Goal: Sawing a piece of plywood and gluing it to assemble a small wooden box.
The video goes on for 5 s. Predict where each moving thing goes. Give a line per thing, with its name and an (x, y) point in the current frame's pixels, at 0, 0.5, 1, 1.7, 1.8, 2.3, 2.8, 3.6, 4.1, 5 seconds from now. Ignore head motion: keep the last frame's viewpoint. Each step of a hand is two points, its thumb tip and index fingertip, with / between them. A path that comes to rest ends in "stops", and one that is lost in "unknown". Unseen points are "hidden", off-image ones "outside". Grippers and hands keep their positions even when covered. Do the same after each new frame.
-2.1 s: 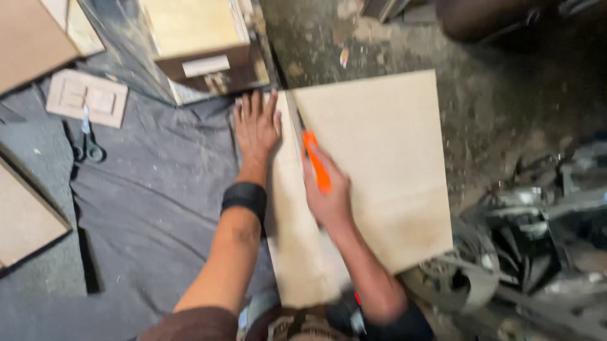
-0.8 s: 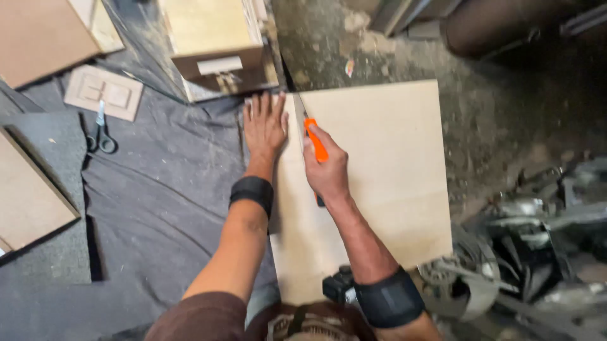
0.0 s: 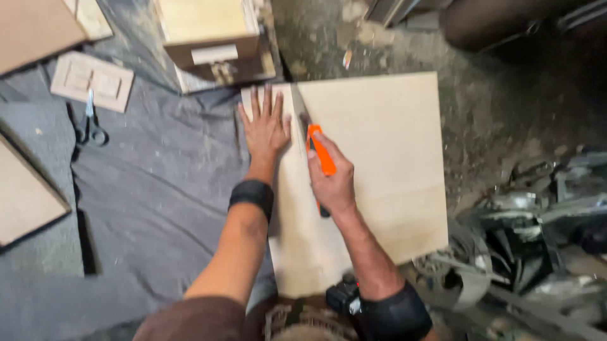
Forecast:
hand saw with orange handle: (312, 134) (321, 163) (319, 140) (308, 127) (310, 130) (315, 151) (323, 168) (318, 159) (322, 179) (323, 177)
right hand: (310, 161)/(312, 142) (324, 196)/(327, 173) (322, 168)/(324, 145) (312, 151)/(316, 134) (309, 150)/(314, 131) (314, 180)/(319, 158) (321, 195)/(328, 169) (318, 186)/(321, 163) (323, 202)/(328, 176) (325, 214)/(326, 190)

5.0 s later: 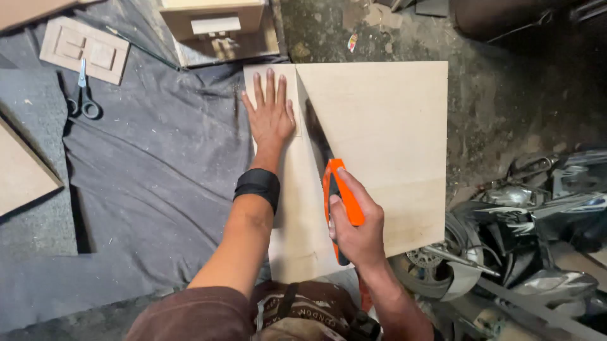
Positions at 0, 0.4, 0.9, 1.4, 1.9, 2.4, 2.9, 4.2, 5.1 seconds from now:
hand saw with orange handle: (330, 163) (331, 160) (325, 156) (331, 159) (326, 152) (327, 151) (319, 142) (325, 162) (317, 150)
right hand: (330, 201)/(332, 176) (334, 198)/(337, 170) (323, 190)/(325, 165) (331, 197)/(331, 174) (328, 182)/(330, 160) (326, 182)/(327, 161) (319, 170)/(322, 153) (321, 193)/(322, 170) (314, 178)/(315, 158)

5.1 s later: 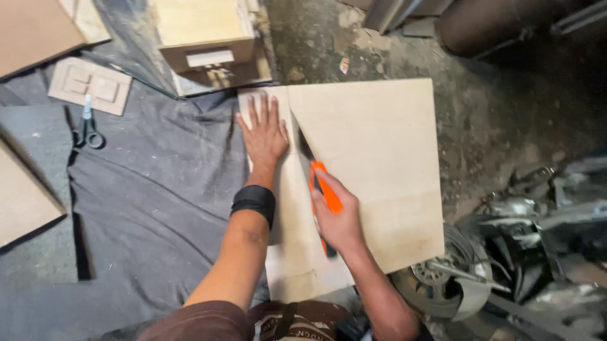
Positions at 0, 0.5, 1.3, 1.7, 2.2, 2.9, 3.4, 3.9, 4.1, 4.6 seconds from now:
hand saw with orange handle: (315, 167) (318, 167) (317, 157) (320, 151) (387, 136) (474, 194) (448, 205) (449, 189) stops
large plywood sheet: (347, 184) (346, 178) (347, 178) (345, 179) (337, 181) (350, 179) (375, 183) (385, 179) (392, 182) (398, 193)
left hand: (283, 121)/(273, 96) (287, 119)/(278, 94) (284, 120)/(273, 95) (284, 120)/(273, 96) (282, 124)/(269, 99) (296, 125)/(268, 101) (292, 120)/(268, 98) (302, 127)/(253, 112) (287, 127)/(251, 120) (258, 132)/(251, 127)
right hand: (313, 195)/(314, 174) (316, 186)/(318, 166) (324, 167)/(319, 161) (334, 122)/(324, 122) (490, 100)/(444, 90) (464, 183)/(472, 179) (445, 194)/(445, 189) (442, 183)/(440, 173) stops

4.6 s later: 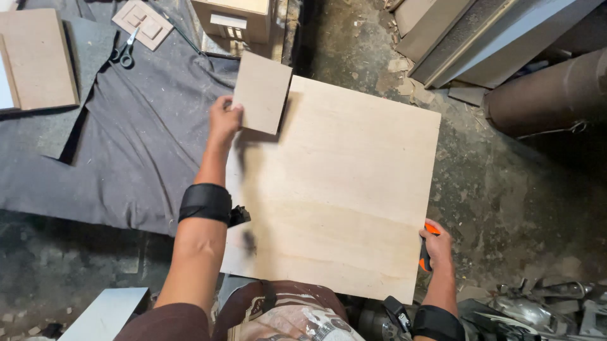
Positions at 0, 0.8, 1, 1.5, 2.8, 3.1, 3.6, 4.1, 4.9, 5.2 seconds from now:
hand saw with orange handle: (428, 241) (415, 244) (404, 250) (333, 222) (383, 163) (416, 105) outside outside outside outside
large plywood sheet: (328, 188) (315, 201) (295, 208) (202, 201) (256, 117) stops
small rectangular plywood piece: (262, 93) (232, 159) (213, 161) (120, 152) (245, 152) (259, 124) (232, 39) (248, 81) outside outside
left hand: (241, 106)/(239, 101) (215, 174)/(217, 175) (195, 178)/(197, 179) (103, 170)/(104, 171) (233, 168)/(226, 164) (250, 142)/(245, 137) (242, 69)/(230, 60) (268, 93)/(257, 95) outside outside
right hand: (421, 230)/(423, 219) (408, 233)/(411, 220) (398, 238)/(402, 225) (330, 213)/(332, 199) (392, 174)/(390, 159) (441, 117)/(433, 108) (457, 17)/outside outside outside outside

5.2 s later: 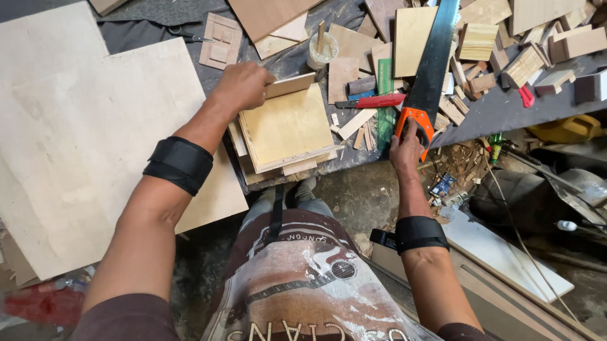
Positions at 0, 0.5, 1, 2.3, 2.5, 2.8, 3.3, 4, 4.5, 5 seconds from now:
hand saw with orange handle: (431, 74) (433, 73) (429, 74) (398, 62) stops
small rectangular plywood piece: (287, 86) (288, 92) (296, 90) (323, 101) (321, 100) (320, 102) (318, 101) (315, 101) (314, 100) (339, 108)
left hand: (261, 90)/(273, 85) (262, 101)/(275, 90) (266, 93)/(275, 88) (293, 93)/(305, 69) (290, 95)/(307, 73) (292, 99)/(307, 69) (291, 98)/(304, 67) (228, 95)/(222, 68) (199, 147)/(192, 130) (210, 96)/(206, 82)
right hand: (395, 138)/(413, 116) (396, 138)/(413, 116) (401, 137)/(414, 119) (327, 120)/(329, 114) (327, 118)/(327, 114) (328, 118)/(326, 113) (326, 120)/(324, 117) (323, 119)/(323, 115) (321, 120)/(320, 112) (351, 120)/(345, 118)

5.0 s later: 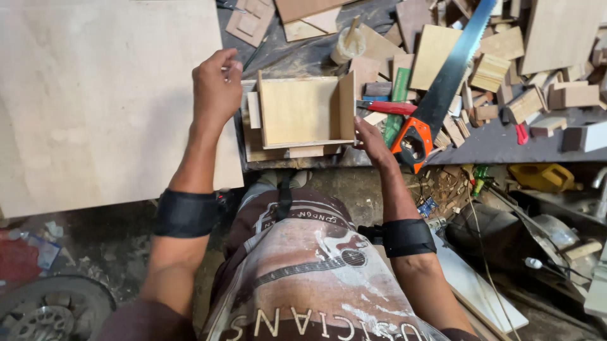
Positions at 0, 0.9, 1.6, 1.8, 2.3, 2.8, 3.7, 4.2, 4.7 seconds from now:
small rectangular plywood piece: (347, 106) (372, 111) (364, 106) (362, 104) (361, 104) (361, 104) (365, 103) (400, 106) (414, 93)
left hand: (237, 65)/(235, 51) (280, 149)/(276, 144) (281, 133)/(274, 139) (276, 133)/(274, 139) (275, 135)/(272, 139) (277, 152)/(278, 142) (279, 152)/(281, 139) (289, 153)/(286, 143) (318, 138)/(309, 128)
right hand: (358, 118)/(349, 117) (383, 125)/(372, 128) (375, 118)/(366, 118) (374, 116)/(365, 116) (372, 115)/(364, 114) (371, 116)/(364, 115) (373, 115)/(370, 109) (422, 113)/(417, 104) (430, 86)/(431, 78)

